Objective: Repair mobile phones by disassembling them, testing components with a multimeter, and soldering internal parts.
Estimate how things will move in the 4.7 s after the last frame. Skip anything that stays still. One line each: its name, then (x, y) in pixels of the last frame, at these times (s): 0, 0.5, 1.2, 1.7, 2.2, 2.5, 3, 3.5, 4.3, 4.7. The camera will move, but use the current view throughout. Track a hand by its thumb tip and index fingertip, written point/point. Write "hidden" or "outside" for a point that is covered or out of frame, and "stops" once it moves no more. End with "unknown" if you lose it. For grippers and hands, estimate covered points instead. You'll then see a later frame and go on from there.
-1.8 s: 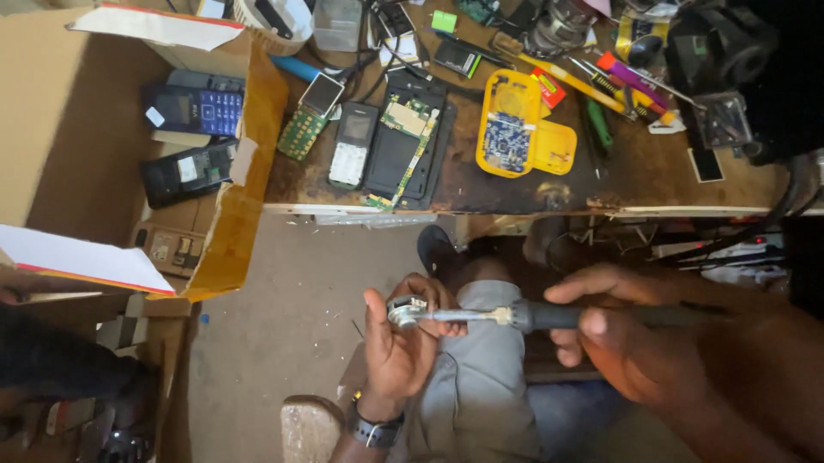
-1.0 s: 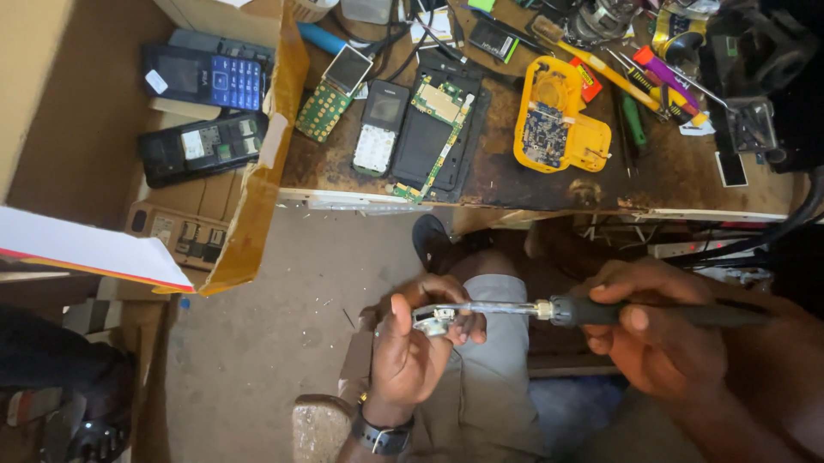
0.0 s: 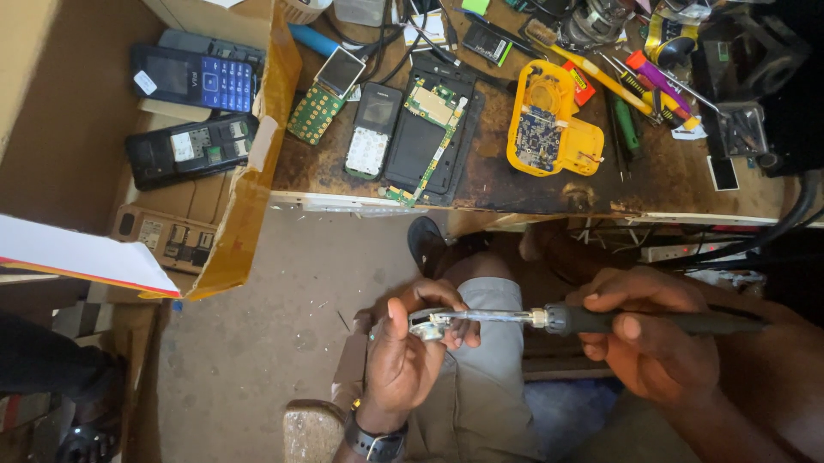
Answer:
small round metal speaker: (430, 323) (430, 322) (431, 322) (432, 322) (433, 321) (430, 307) (439, 303) (439, 313) stops
left hand: (391, 303)/(461, 311) (392, 303)/(461, 311) (395, 303)/(457, 330) (394, 304)/(461, 314) (395, 302)/(463, 311) (393, 293)/(461, 284) (400, 300)/(464, 289) (397, 302)/(465, 314) (398, 303)/(466, 311) (399, 305)/(463, 327)
right hand: (625, 325)/(595, 305) (622, 323)/(592, 304) (619, 325)/(590, 305) (625, 321)/(594, 304) (638, 320)/(602, 303) (643, 317)/(608, 301) (633, 312)/(602, 298) (627, 317)/(598, 302) stops

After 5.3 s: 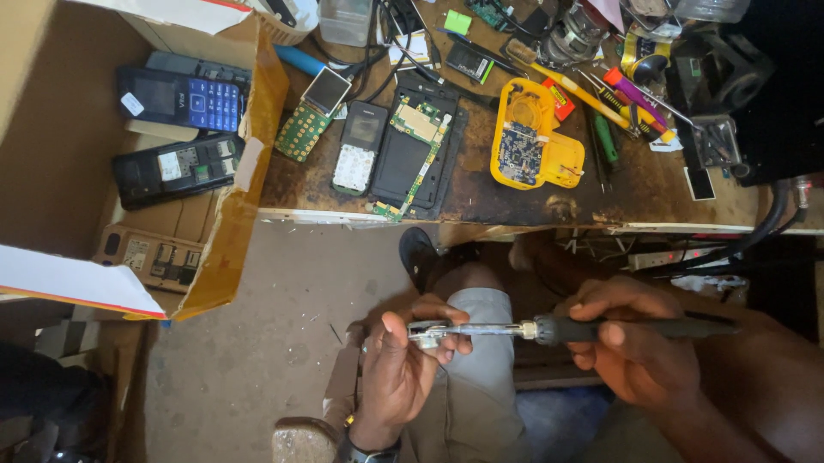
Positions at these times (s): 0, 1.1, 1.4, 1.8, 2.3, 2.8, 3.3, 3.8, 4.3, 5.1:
small round metal speaker: (429, 333) (429, 322) (404, 311) (392, 311) (395, 312) (327, 290) (363, 312) (384, 324) stops
black-handled soldering iron: (574, 331) (583, 327) (582, 327) (564, 335) (562, 335) (563, 333) (554, 339) (550, 340) stops
left hand: (389, 319)/(455, 326) (396, 320)/(447, 305) (387, 332)/(420, 288) (381, 334)/(406, 285) (387, 333)/(410, 287) (297, 303)/(333, 269) (320, 303)/(385, 299) (342, 312)/(411, 316) (346, 311)/(414, 311) (347, 313)/(411, 318)
right hand: (610, 330)/(579, 316) (622, 328)/(592, 312) (621, 334)/(591, 312) (594, 345)/(569, 318) (590, 346)/(565, 318) (595, 343)/(571, 317) (587, 355)/(565, 321) (581, 358)/(558, 324) stops

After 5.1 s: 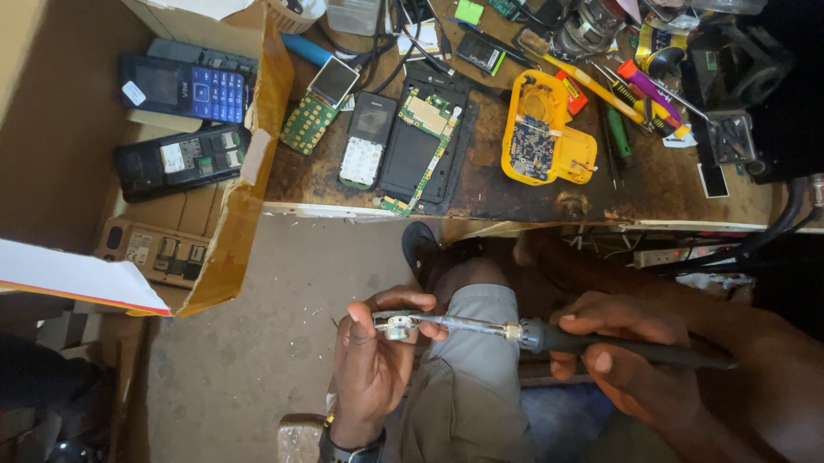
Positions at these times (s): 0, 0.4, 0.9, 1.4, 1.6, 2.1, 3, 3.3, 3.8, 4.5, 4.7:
right hand: (595, 356)/(568, 323) (589, 362)/(568, 326) (586, 364)/(565, 327) (586, 363)/(566, 327) (584, 364)/(566, 327) (582, 367)/(565, 329) (576, 378)/(561, 341) (568, 380)/(557, 346) (575, 381)/(559, 344) (581, 385)/(567, 346) (584, 381)/(566, 341)

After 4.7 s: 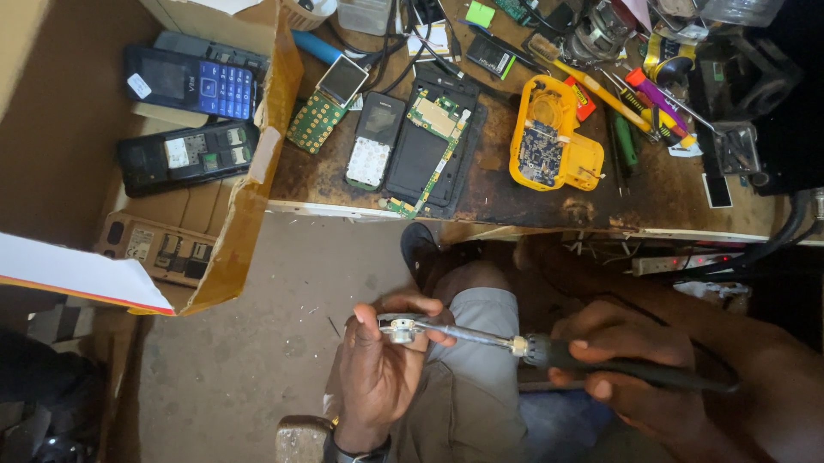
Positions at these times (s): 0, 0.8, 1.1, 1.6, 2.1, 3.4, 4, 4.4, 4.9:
small round metal speaker: (402, 328) (402, 327) (402, 327) (405, 327) (407, 328) (407, 308) (382, 304) (369, 309) (371, 307)
black-handled soldering iron: (566, 356) (564, 355) (564, 356) (570, 353) (568, 359) (572, 350) (577, 350) (585, 333) (577, 327)
left hand: (362, 313)/(421, 323) (362, 313)/(421, 323) (363, 313)/(420, 322) (364, 312)/(424, 321) (365, 311)/(429, 313) (367, 312)/(427, 286) (347, 318)/(393, 281) (325, 320)/(381, 286) (322, 313)/(387, 287)
right hand: (593, 388)/(575, 348) (590, 388)/(573, 349) (590, 390)/(572, 350) (598, 387)/(580, 345) (597, 390)/(577, 348) (602, 382)/(585, 341) (602, 370)/(580, 334) (621, 358)/(593, 308) (606, 355)/(585, 305)

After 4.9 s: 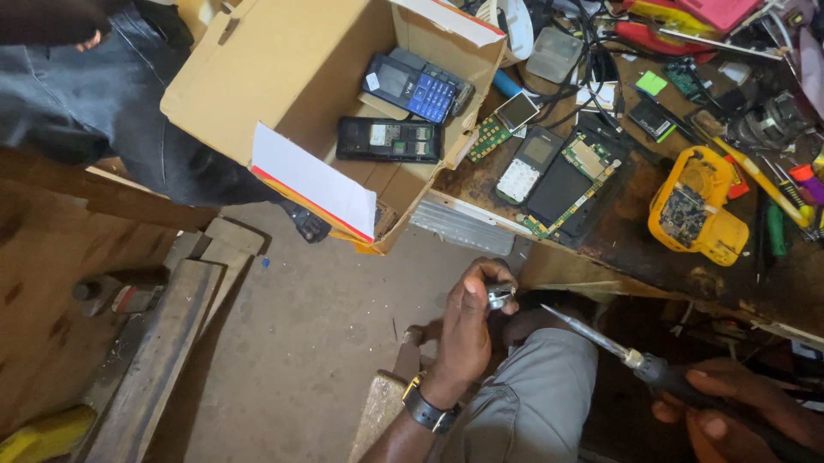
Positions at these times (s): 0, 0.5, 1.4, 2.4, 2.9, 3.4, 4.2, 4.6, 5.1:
small round metal speaker: (500, 295) (501, 295) (507, 303) (514, 308) (500, 309) (504, 315) (507, 317) stops
black-handled soldering iron: (682, 387) (683, 384) (668, 392) (658, 400) (660, 403) (657, 403) (664, 406) stops
left hand: (466, 282)/(510, 285) (467, 275)/(520, 290) (482, 275)/(537, 305) (495, 282)/(537, 301) (474, 278)/(531, 312) (483, 284)/(540, 318) (485, 285)/(542, 319) stops
right hand: (710, 424)/(697, 368) (707, 419)/(697, 368) (680, 426)/(673, 391) (665, 426)/(658, 394) (669, 439)/(670, 394) (666, 440)/(666, 397) (679, 442)/(671, 399) (679, 440)/(672, 399) (687, 437)/(676, 395)

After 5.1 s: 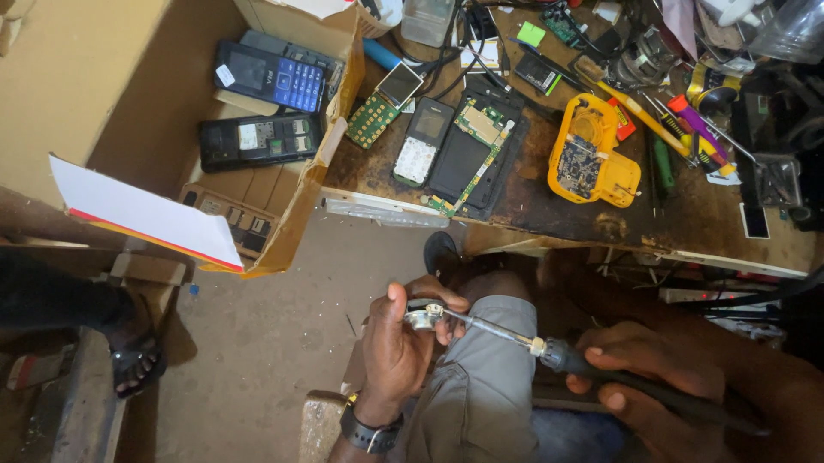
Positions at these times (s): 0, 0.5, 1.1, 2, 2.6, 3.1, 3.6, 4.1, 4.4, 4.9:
black-handled soldering iron: (582, 367) (581, 369) (581, 371) (582, 372) (581, 371) (583, 370) (584, 368) (584, 371) (579, 377) (573, 382)
left hand: (394, 288)/(458, 309) (399, 291)/(467, 312) (403, 292)/(468, 314) (403, 293)/(469, 313) (401, 292)/(470, 310) (404, 292)/(470, 308) (405, 293)/(470, 311) (404, 293)/(471, 317) (399, 293)/(468, 329) (397, 292)/(464, 332)
right hand: (604, 392)/(589, 353) (599, 398)/(585, 360) (600, 399)/(586, 359) (603, 402)/(589, 359) (602, 402)/(589, 362) (599, 403)/(589, 356) (604, 398)/(590, 354) (603, 401)/(589, 360) (596, 412)/(587, 343) (592, 418)/(581, 277)

